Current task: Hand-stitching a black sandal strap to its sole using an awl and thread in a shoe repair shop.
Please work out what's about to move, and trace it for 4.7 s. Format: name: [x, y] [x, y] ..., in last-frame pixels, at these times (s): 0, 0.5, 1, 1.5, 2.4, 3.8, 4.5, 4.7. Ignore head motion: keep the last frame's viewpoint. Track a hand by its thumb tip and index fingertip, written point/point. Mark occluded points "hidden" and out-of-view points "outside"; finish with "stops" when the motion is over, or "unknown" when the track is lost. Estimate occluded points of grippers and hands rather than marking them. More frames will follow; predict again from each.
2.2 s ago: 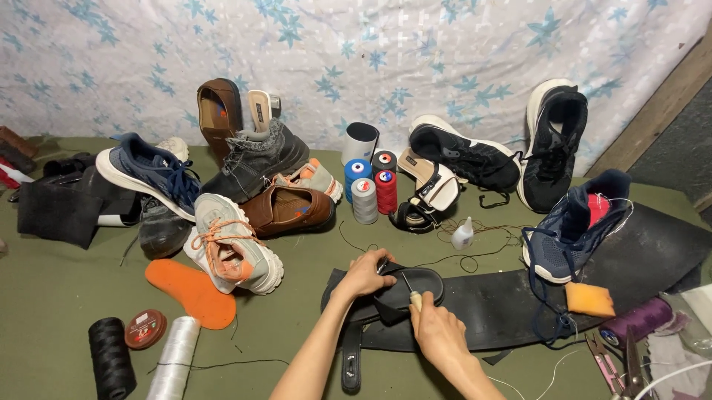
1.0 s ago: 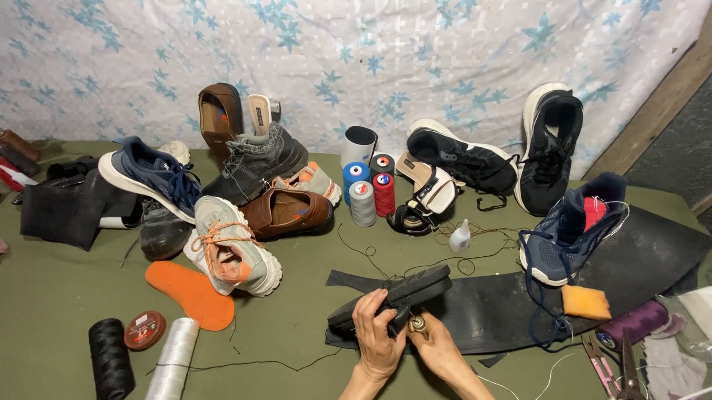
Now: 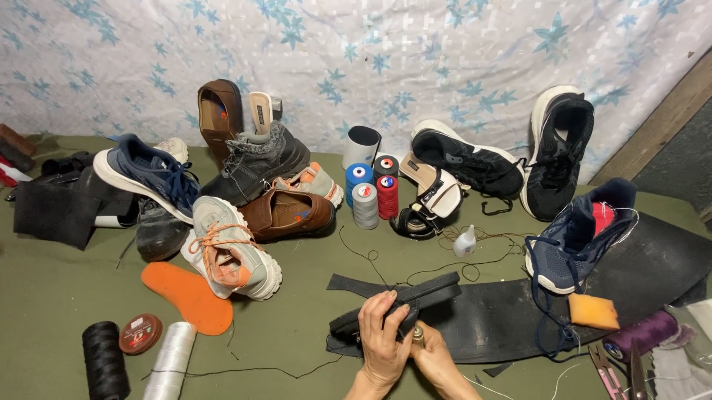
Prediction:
black sandal: [395, 306] [400, 307] [395, 301] [387, 307] [395, 315] [396, 315] [390, 322] [392, 323]
left hand: [404, 317]/[405, 308] [412, 318]/[410, 305] [404, 315]/[405, 297] [393, 317]/[396, 301] [410, 321]/[409, 311] [408, 324]/[399, 317] [406, 333]/[393, 334] [416, 335]/[402, 340]
right hand: [407, 346]/[413, 343] [411, 342]/[410, 341] [413, 332]/[440, 311] [403, 319]/[405, 278] [414, 320]/[417, 290] [418, 328]/[423, 289] [415, 348]/[417, 352] [417, 349]/[415, 351]

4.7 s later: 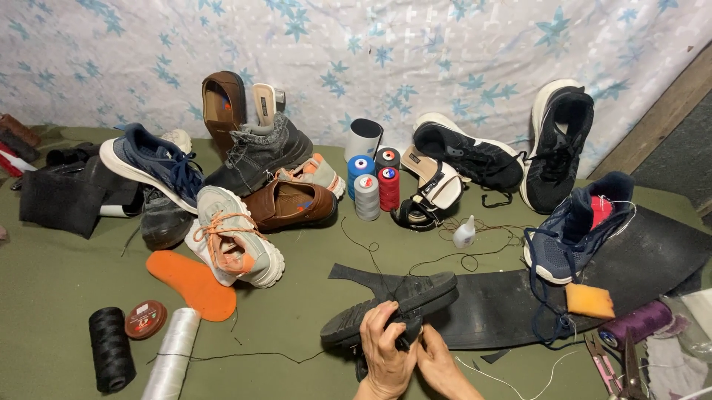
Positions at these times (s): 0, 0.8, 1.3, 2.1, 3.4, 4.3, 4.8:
black sandal: [389, 310] [389, 306] [382, 297] stops
wooden-handled awl: [421, 336] [412, 324] [410, 312] [413, 309] stops
dark stitching thread: [416, 264] [416, 264] [384, 272] [374, 253] [402, 268] [401, 265] [398, 257]
left hand: [413, 322]/[399, 327] [386, 295]/[397, 284] [381, 275]/[377, 276] [359, 216]/[361, 210] [395, 272]/[389, 275] [399, 270]/[397, 271] [399, 265]/[397, 265]
right hand: [414, 338]/[412, 341] [405, 332]/[400, 331] [406, 321]/[407, 324] [411, 320]/[418, 321] stops

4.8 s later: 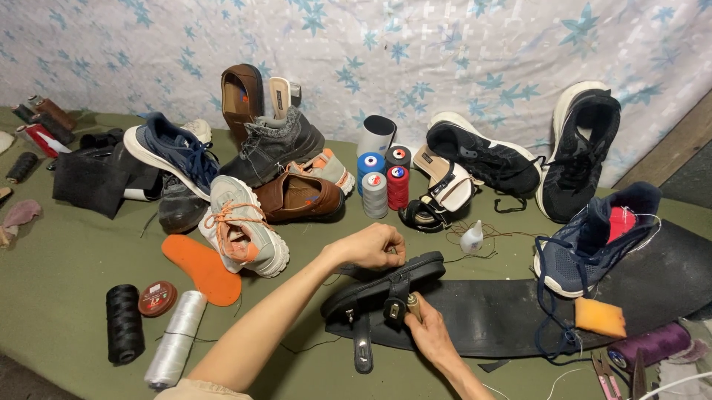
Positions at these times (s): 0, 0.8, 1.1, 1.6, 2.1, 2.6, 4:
dark stitching thread: [398, 256] [394, 260] [395, 256] [401, 256] [400, 257] [454, 263] [454, 263]
left hand: [401, 263]/[399, 264] [385, 258]/[398, 262] [386, 254]/[397, 258] [390, 262]/[394, 259] [389, 278]/[398, 255] [399, 294]/[395, 252] [400, 274]/[393, 249]
right hand: [410, 317]/[414, 318] [410, 315]/[410, 314] [409, 314]/[410, 312] [406, 309]/[406, 307] [409, 305]/[410, 308] [409, 300]/[410, 307] [407, 300]/[402, 306]

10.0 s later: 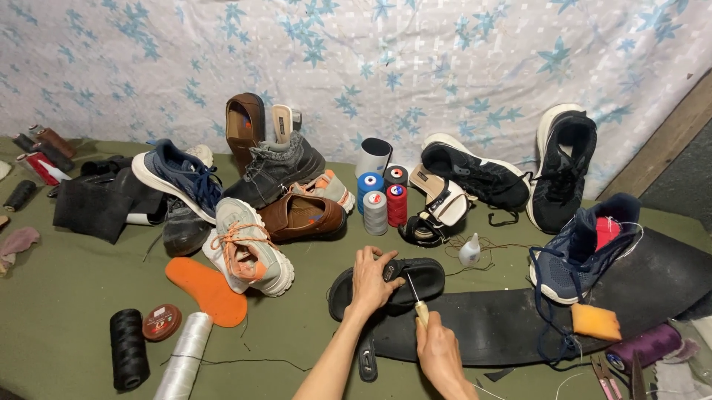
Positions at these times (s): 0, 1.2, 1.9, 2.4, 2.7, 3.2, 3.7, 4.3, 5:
black sandal: [386, 288] [386, 289] [392, 303] [390, 304] [390, 305] [392, 305] [386, 304] [403, 319] [397, 318]
wooden-handled awl: [422, 311] [422, 311] [429, 321] [423, 314] [421, 315] [424, 317] [442, 338] [461, 346] [460, 347]
dark stitching thread: [452, 273] [452, 273] [452, 273] [452, 273] [452, 273] [452, 273] [452, 273] [452, 273] [436, 274]
left hand: [403, 280]/[395, 252] [404, 279]/[392, 248] [404, 281]/[394, 268] [406, 282]/[393, 271] [407, 283]/[393, 272] [408, 282]/[394, 273] [402, 318]/[394, 310] [414, 291]/[428, 280] [417, 288]/[426, 274]
right hand: [419, 320]/[425, 334] [421, 320]/[424, 332] [427, 311]/[426, 334] [419, 313]/[420, 330] [416, 326]/[429, 328] [423, 313]/[424, 340] [439, 346]/[442, 348] [449, 349]/[463, 357] [448, 348]/[464, 358]

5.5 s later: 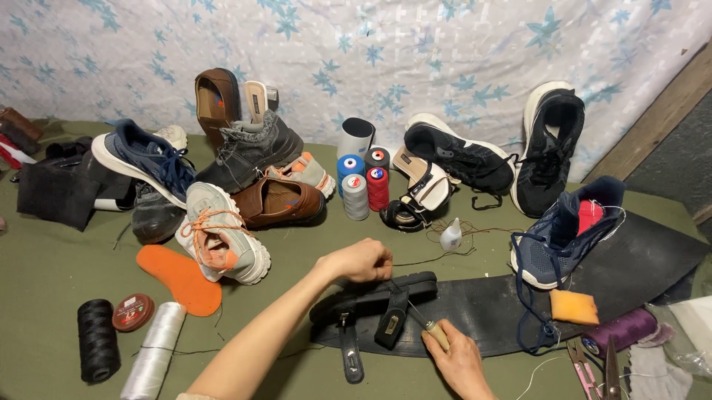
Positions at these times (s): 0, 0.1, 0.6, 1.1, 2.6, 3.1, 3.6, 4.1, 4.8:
black sandal: [374, 307] [374, 307] [374, 305] [374, 306] [374, 303] [372, 295] stops
wooden-handled awl: [437, 333] [438, 334] [435, 332] [435, 333] [435, 324] [424, 303] [422, 302] [422, 302] hidden
dark stitching thread: [395, 282] [397, 282] [386, 260] [404, 270] [398, 277] [389, 267] [391, 260] [390, 259] [392, 266]
left hand: [383, 274]/[383, 279] [382, 268]/[386, 274] [359, 231]/[367, 231] [392, 280]/[404, 272] [397, 282]/[392, 273] [390, 258]/[382, 262] [387, 245]/[392, 242] [387, 247]/[386, 248] [387, 239]/[382, 247]
right hand: [426, 336]/[442, 346] [425, 335]/[442, 346] [425, 334]/[441, 347] [425, 335]/[443, 346] [422, 328]/[442, 335] [415, 301]/[411, 301] [410, 294]/[408, 295] stops

